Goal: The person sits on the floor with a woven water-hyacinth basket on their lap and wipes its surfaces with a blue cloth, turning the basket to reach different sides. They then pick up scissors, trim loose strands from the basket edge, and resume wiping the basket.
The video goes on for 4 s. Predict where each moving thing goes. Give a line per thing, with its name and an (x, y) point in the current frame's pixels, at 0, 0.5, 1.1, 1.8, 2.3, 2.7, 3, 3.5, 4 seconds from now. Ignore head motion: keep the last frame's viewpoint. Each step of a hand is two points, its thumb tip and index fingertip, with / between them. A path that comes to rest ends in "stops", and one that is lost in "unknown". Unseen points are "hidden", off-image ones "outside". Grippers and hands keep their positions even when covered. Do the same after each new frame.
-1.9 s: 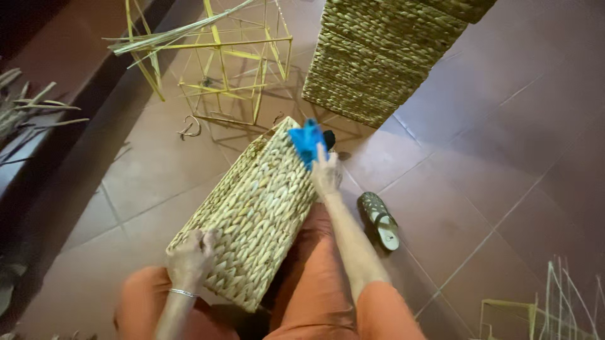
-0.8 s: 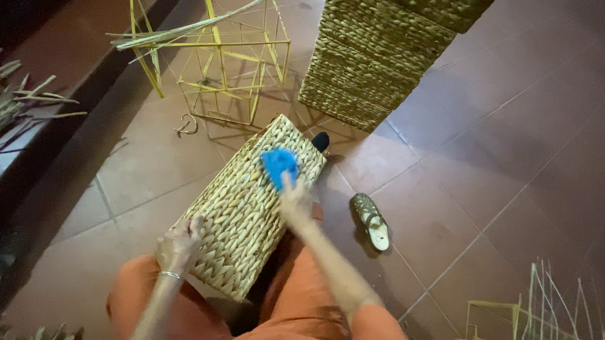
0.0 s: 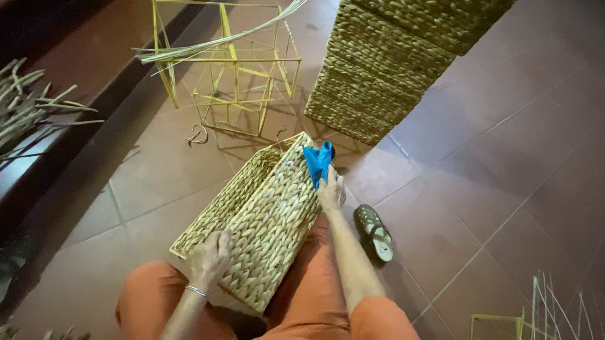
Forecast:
woven water-hyacinth basket: (260, 219) (262, 209) (262, 218) (255, 196) (252, 216) (249, 231) (250, 253) (257, 236) (248, 228)
blue cloth: (319, 162) (243, 253) (348, 188) (308, 192) (258, 227) (270, 205) (252, 257) (263, 222) (299, 151)
left hand: (228, 231)/(224, 238) (237, 198)/(222, 190) (262, 187)/(252, 193) (196, 193)/(194, 199) (207, 250)/(211, 246) (200, 248)/(209, 253) (207, 263)/(213, 258) (206, 240)/(215, 238) (203, 238)/(213, 236)
right hand: (315, 172)/(326, 150) (271, 269)/(253, 249) (347, 179)/(352, 172) (321, 211)/(319, 190) (287, 244)/(278, 222) (284, 239)/(277, 218) (286, 281)/(271, 262) (280, 262)/(271, 238) (305, 169)/(311, 150)

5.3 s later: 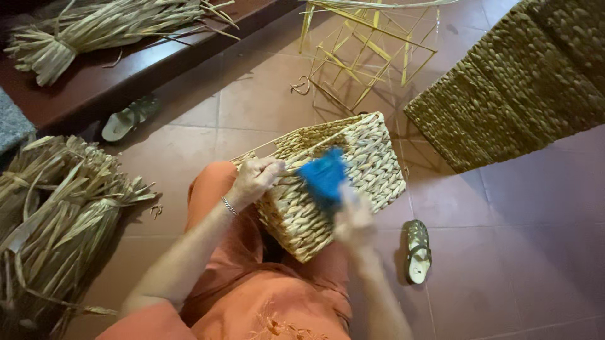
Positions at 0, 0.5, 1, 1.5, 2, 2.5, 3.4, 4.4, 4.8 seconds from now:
woven water-hyacinth basket: (321, 181) (319, 185) (312, 187) (320, 185) (307, 190) (312, 193) (295, 189) (301, 187) (304, 180)
blue cloth: (324, 178) (356, 170) (391, 147) (277, 206) (378, 158) (358, 173) (369, 161) (323, 186) (350, 148)
left hand: (280, 166)/(283, 172) (271, 168)/(277, 172) (274, 175)/(277, 182) (267, 175)/(266, 183) (264, 175)/(269, 181) (262, 177)/(267, 181) (238, 162)/(235, 179) (272, 159)/(263, 149) (276, 145)/(273, 146)
right hand: (346, 209)/(347, 182) (346, 210)/(347, 198) (387, 170)/(405, 152) (294, 245)/(290, 216) (369, 186)/(386, 167) (365, 204)/(376, 185) (361, 184)/(381, 170) (318, 224)/(331, 198) (359, 176)/(371, 156)

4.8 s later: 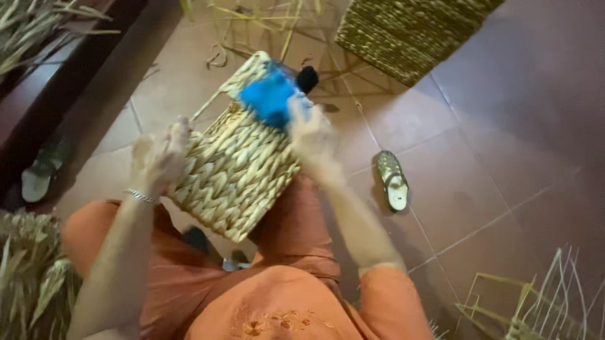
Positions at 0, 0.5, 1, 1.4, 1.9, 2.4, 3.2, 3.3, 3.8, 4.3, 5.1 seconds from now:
woven water-hyacinth basket: (236, 151) (241, 121) (217, 144) (165, 164) (144, 177) (207, 108) (224, 131) (224, 131) (213, 120) (210, 135) (221, 134)
blue cloth: (270, 97) (182, 179) (297, 83) (249, 118) (218, 132) (201, 134) (210, 110) (223, 80) (180, 195) (225, 50) (244, 63)
left hand: (184, 126)/(187, 128) (172, 103)/(178, 111) (146, 128)/(152, 133) (113, 103)/(123, 126) (151, 95)/(142, 111) (139, 169)/(138, 176) (176, 181)/(179, 196) (176, 180)/(179, 194) (160, 181)/(169, 197) (159, 181)/(169, 193) (188, 183)/(196, 197)
right hand: (293, 124)/(295, 97) (228, 208)/(201, 179) (310, 97)/(311, 84) (268, 133)/(261, 115) (240, 154)/(228, 132) (232, 156)/(219, 129) (243, 117)/(220, 100) (249, 90)/(232, 69) (220, 198)/(190, 189) (232, 65)/(226, 40) (252, 75)/(249, 50)

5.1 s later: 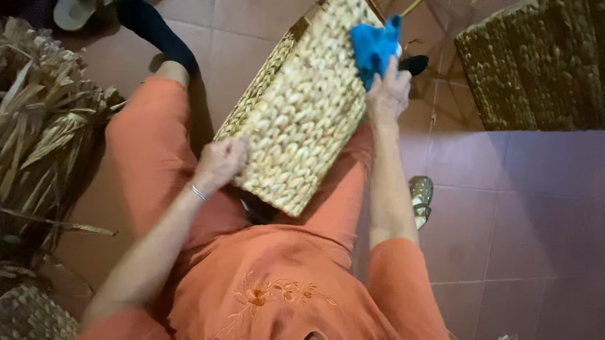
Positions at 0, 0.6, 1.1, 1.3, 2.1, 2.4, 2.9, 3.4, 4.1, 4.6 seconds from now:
woven water-hyacinth basket: (302, 109) (309, 91) (305, 94) (303, 95) (303, 102) (309, 101) (306, 100) (305, 97) (299, 100) (308, 96)
blue cloth: (375, 50) (295, 124) (385, 25) (336, 79) (376, 49) (296, 159) (372, 44) (301, 137) (373, 8) (288, 149)
left hand: (244, 143)/(243, 158) (264, 128)/(267, 145) (277, 143)/(277, 145) (266, 138)/(263, 137) (253, 135)/(252, 144) (252, 137)/(250, 150) (259, 132)/(254, 141) (251, 128)/(251, 139) (253, 125)/(254, 139) (254, 133)/(255, 148)
right hand: (374, 68)/(392, 41) (323, 145)/(312, 118) (377, 49)/(398, 21) (337, 119)/(337, 91) (368, 76)/(389, 49) (308, 195)/(307, 163) (372, 66)/(390, 36) (313, 171)/(310, 139) (369, 32)/(388, 1) (322, 165)/(302, 145)

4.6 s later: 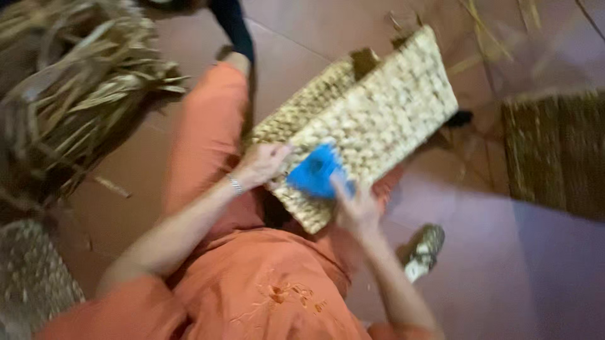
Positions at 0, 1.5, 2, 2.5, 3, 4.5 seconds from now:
woven water-hyacinth basket: (350, 127) (341, 146) (339, 147) (337, 145) (347, 144) (383, 146)
blue cloth: (318, 173) (361, 144) (394, 93) (345, 172) (314, 211) (470, 77)
left hand: (288, 148)/(285, 162) (267, 147)/(258, 167) (264, 152)/(266, 164) (273, 147)/(272, 146) (368, 84)/(353, 98) (312, 154)/(319, 149)
right hand: (345, 197)/(333, 174) (357, 180)/(371, 152) (411, 112)/(426, 83) (346, 207)/(355, 181) (319, 245)/(327, 220) (464, 110)/(489, 86)

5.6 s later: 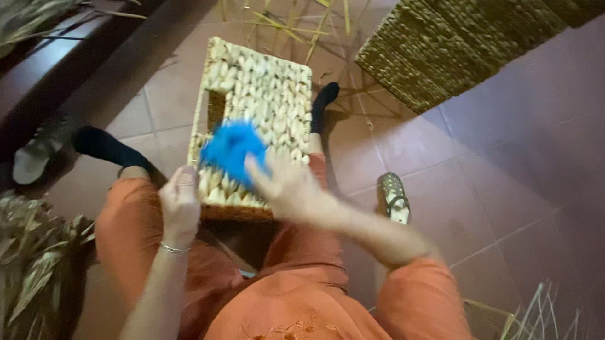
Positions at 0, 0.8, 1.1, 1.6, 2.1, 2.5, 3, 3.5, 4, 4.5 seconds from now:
blue cloth: (234, 153) (254, 115) (224, 166) (233, 80) (251, 122) (263, 70) (237, 141) (245, 92) (236, 105) (233, 124)
left hand: (188, 172)/(200, 180) (196, 175)/(205, 173) (186, 167)/(203, 179) (194, 173)/(203, 173) (195, 168)/(204, 165) (198, 167)/(206, 166) (197, 165)/(207, 165) (196, 166)/(205, 166) (199, 164)/(209, 163) (190, 171)/(200, 177)
right hand: (269, 183)/(251, 155) (280, 148)/(266, 122) (265, 182)/(243, 157) (262, 111)/(246, 79) (288, 131)/(268, 108) (288, 102)/(278, 71) (277, 153)/(252, 133) (273, 125)/(258, 98) (276, 116)/(251, 92) (271, 153)/(245, 128)

